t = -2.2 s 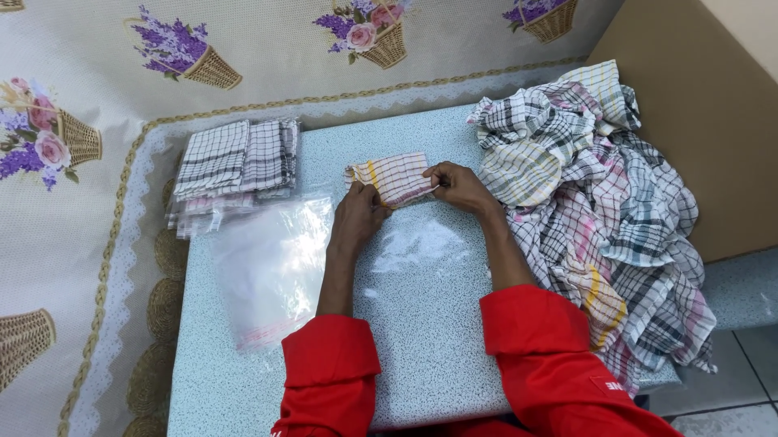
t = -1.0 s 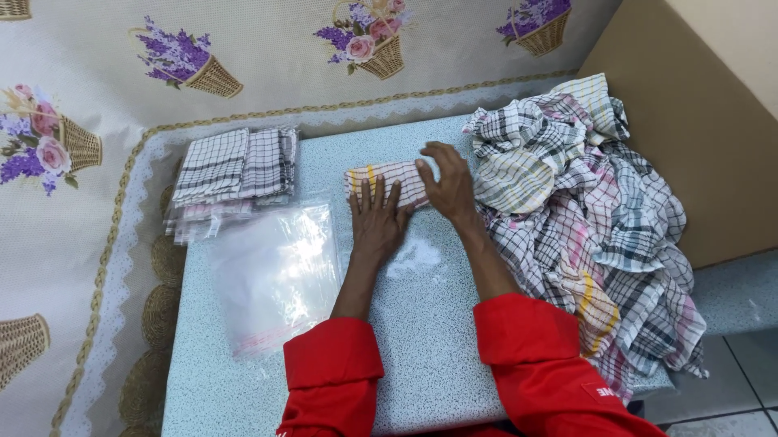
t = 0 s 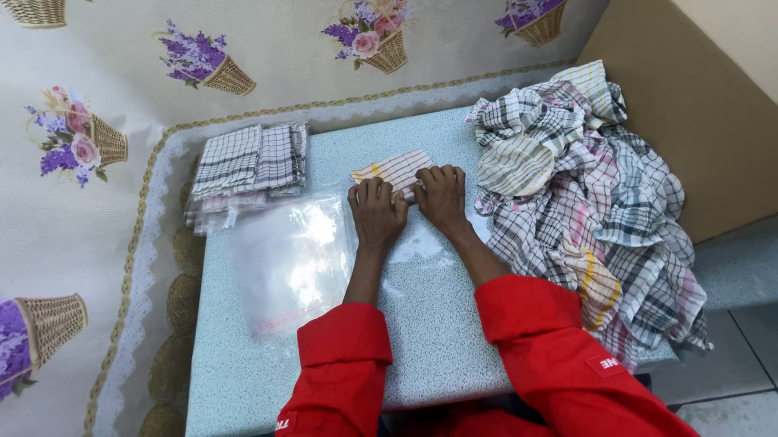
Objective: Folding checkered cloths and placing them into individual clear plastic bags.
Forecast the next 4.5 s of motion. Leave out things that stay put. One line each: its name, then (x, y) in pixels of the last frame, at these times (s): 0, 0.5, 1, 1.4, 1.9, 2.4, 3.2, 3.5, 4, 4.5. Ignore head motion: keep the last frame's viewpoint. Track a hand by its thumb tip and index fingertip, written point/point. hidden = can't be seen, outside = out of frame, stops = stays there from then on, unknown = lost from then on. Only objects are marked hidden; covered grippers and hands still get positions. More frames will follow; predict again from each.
folded white cloth with maroon and yellow stripes: (393, 177) (403, 184) (398, 182) (419, 205) (427, 210) (428, 210) (425, 208) (426, 209) (433, 208) (435, 214)
clear plastic bag: (292, 265) (292, 265) (292, 265) (292, 265) (292, 265) (292, 265) (300, 260) (369, 181) (366, 187) (364, 186)
left hand: (401, 192)/(391, 192) (427, 226)/(419, 207) (427, 230)/(417, 215) (463, 259)/(455, 244) (407, 216)/(396, 198) (393, 213)/(390, 204) (289, 225)/(284, 231) (366, 174)/(365, 180) (400, 198)/(386, 187) (379, 192)/(370, 179)
right hand: (413, 186)/(417, 177) (417, 181)/(416, 170) (420, 192)/(410, 182) (417, 188)/(414, 182) (411, 188)/(406, 177) (395, 195)/(393, 186) (397, 196)/(408, 166) (404, 205)/(409, 179) (403, 200)/(411, 175) (421, 197)/(420, 197)

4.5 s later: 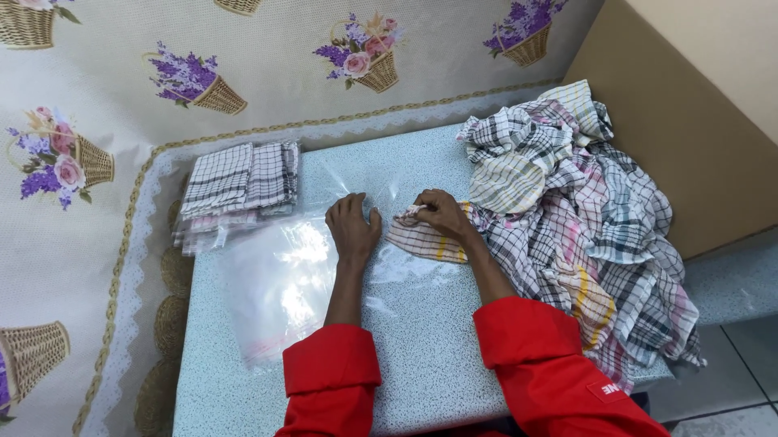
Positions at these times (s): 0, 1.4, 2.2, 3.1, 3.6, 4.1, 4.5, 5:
folded white cloth with maroon and yellow stripes: (430, 231) (430, 229) (430, 228) (430, 226) (430, 221) (426, 215) stops
left hand: (373, 210)/(365, 196) (382, 206)/(380, 203) (392, 210)/(377, 195) (390, 209)/(383, 201) (389, 210)/(383, 201) (387, 211)/(382, 196) (384, 214)/(379, 199) (383, 211)/(382, 193)
right hand: (416, 214)/(415, 214) (408, 212)/(406, 202) (407, 212)/(392, 192) (402, 208)/(400, 206) (396, 223)/(388, 207) (393, 223)/(392, 200) (393, 214)/(399, 193) (393, 219)/(384, 206)

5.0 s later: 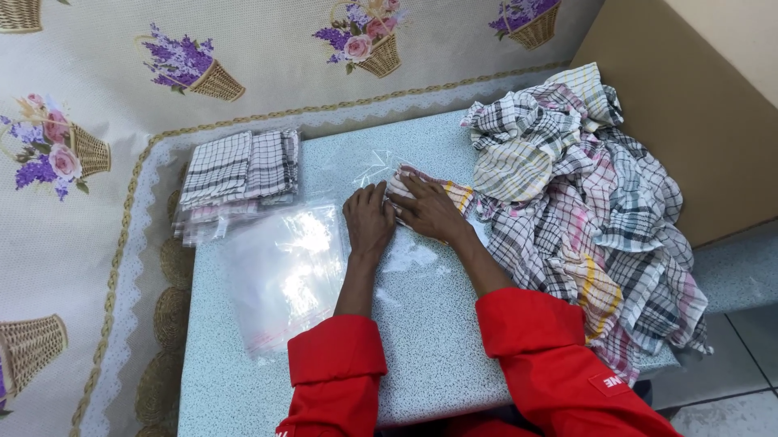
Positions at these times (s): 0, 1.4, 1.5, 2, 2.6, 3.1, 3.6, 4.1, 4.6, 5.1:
folded white cloth with maroon and yellow stripes: (430, 200) (426, 217) (424, 215) (415, 205) (414, 201) (424, 207) (424, 210) (407, 195) (389, 185) (429, 214)
clear plastic bag: (371, 183) (374, 187) (374, 184) (368, 180) (368, 179) (371, 182) (373, 184) (374, 184) (365, 179) (407, 202)
left hand: (386, 203)/(385, 184) (392, 193)/(385, 180) (381, 193)/(372, 180) (362, 201)/(358, 177) (361, 205)/(356, 179) (366, 202)/(366, 187) (372, 197)/(369, 187) (363, 196)/(360, 181) (354, 190)/(344, 175) (371, 189)/(360, 179)
right hand: (397, 211)/(387, 198) (397, 215)/(397, 187) (391, 212)/(395, 186) (380, 205)/(384, 178) (379, 201)/(383, 174) (399, 206)/(393, 184) (395, 206)/(392, 183) (373, 203)/(371, 175) (356, 187)/(359, 160) (396, 212)/(400, 189)

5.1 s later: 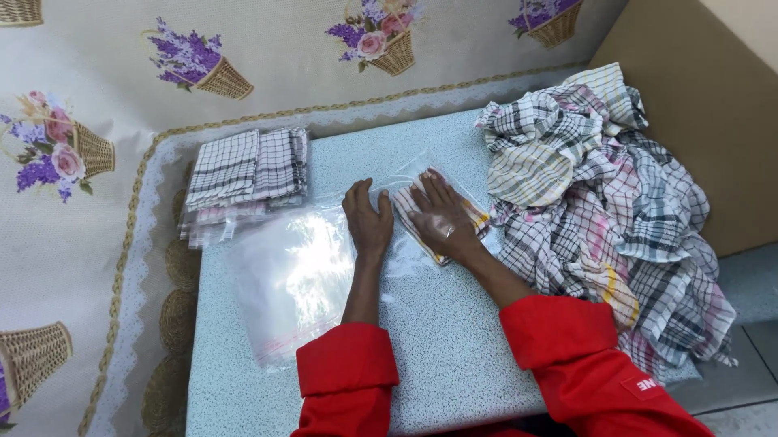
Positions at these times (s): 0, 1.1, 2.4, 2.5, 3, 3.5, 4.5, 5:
folded white cloth with maroon and yellow stripes: (441, 217) (431, 213) (424, 206) (424, 205) (427, 204) (386, 197) (400, 203) (400, 204)
clear plastic bag: (419, 204) (424, 211) (422, 209) (422, 208) (424, 207) (391, 202) (402, 210) (402, 213)
left hand: (382, 191)/(371, 180) (384, 198)/(379, 190) (375, 202)/(376, 188) (376, 201)/(375, 188) (394, 185)/(387, 196) (348, 193)/(349, 199) (378, 194)/(351, 170) (405, 202)/(389, 185)
right hand: (407, 215)/(412, 191) (395, 221)/(409, 186) (394, 208)/(402, 176) (393, 207)/(402, 176) (392, 204)/(406, 169) (395, 212)/(384, 198) (410, 188)/(409, 164) (406, 202)/(407, 179)

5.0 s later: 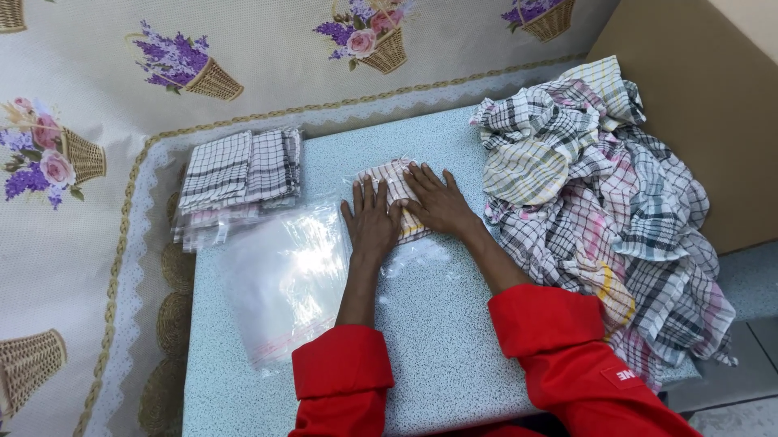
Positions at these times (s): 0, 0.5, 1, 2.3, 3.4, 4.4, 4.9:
folded white cloth with maroon and yellow stripes: (395, 202) (395, 203) (395, 202) (403, 217) (377, 168) stops
clear plastic bag: (397, 210) (397, 211) (397, 211) (406, 227) (378, 172) stops
right hand: (400, 199)/(402, 176) (388, 206)/(391, 179) (388, 204)/(393, 181) (407, 179)/(399, 166) (412, 204)/(404, 173) (415, 190)/(404, 178) (412, 195)/(408, 171)

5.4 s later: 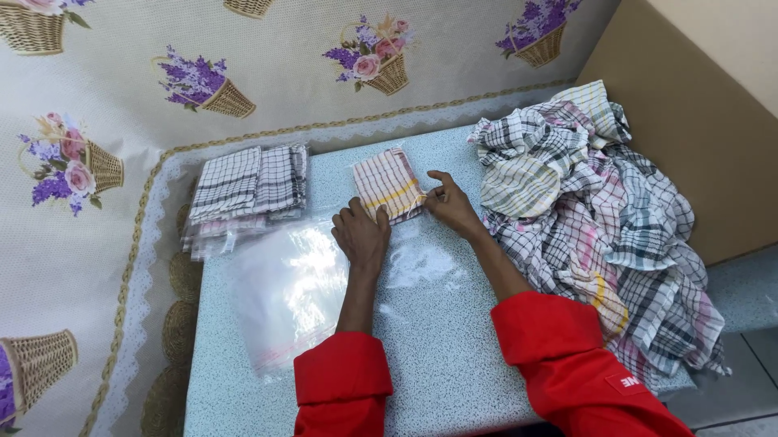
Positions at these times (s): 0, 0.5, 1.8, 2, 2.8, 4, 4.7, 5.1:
folded white cloth with maroon and yellow stripes: (388, 186) (390, 188) (272, 179) stops
clear plastic bag: (388, 187) (390, 189) (273, 180) stops
black and white checkered cloth: (526, 255) (526, 255) (526, 255) (526, 255) (496, 248) (468, 248) (453, 241) (441, 232)
crumpled cloth with yellow stripes: (604, 301) (604, 301) (604, 301) (604, 301) (604, 301) (514, 274) (510, 285) (501, 283)
cream cloth with pale green checks: (520, 187) (520, 187) (520, 187) (520, 187) (520, 187) (505, 163) (537, 165) (553, 152)
left hand: (381, 209)/(359, 203) (390, 213)/(376, 199) (260, 222)/(249, 215) (260, 223)/(250, 214) (502, 269)/(497, 260) (423, 231)/(428, 230) (402, 215)/(396, 199) (369, 206)/(365, 198)
right hand: (422, 200)/(428, 174) (422, 200)/(418, 187) (311, 240)/(303, 211) (320, 227)/(314, 210) (497, 134)/(484, 128) (494, 171)/(513, 140) (565, 136)/(571, 94) (494, 174)/(500, 167)

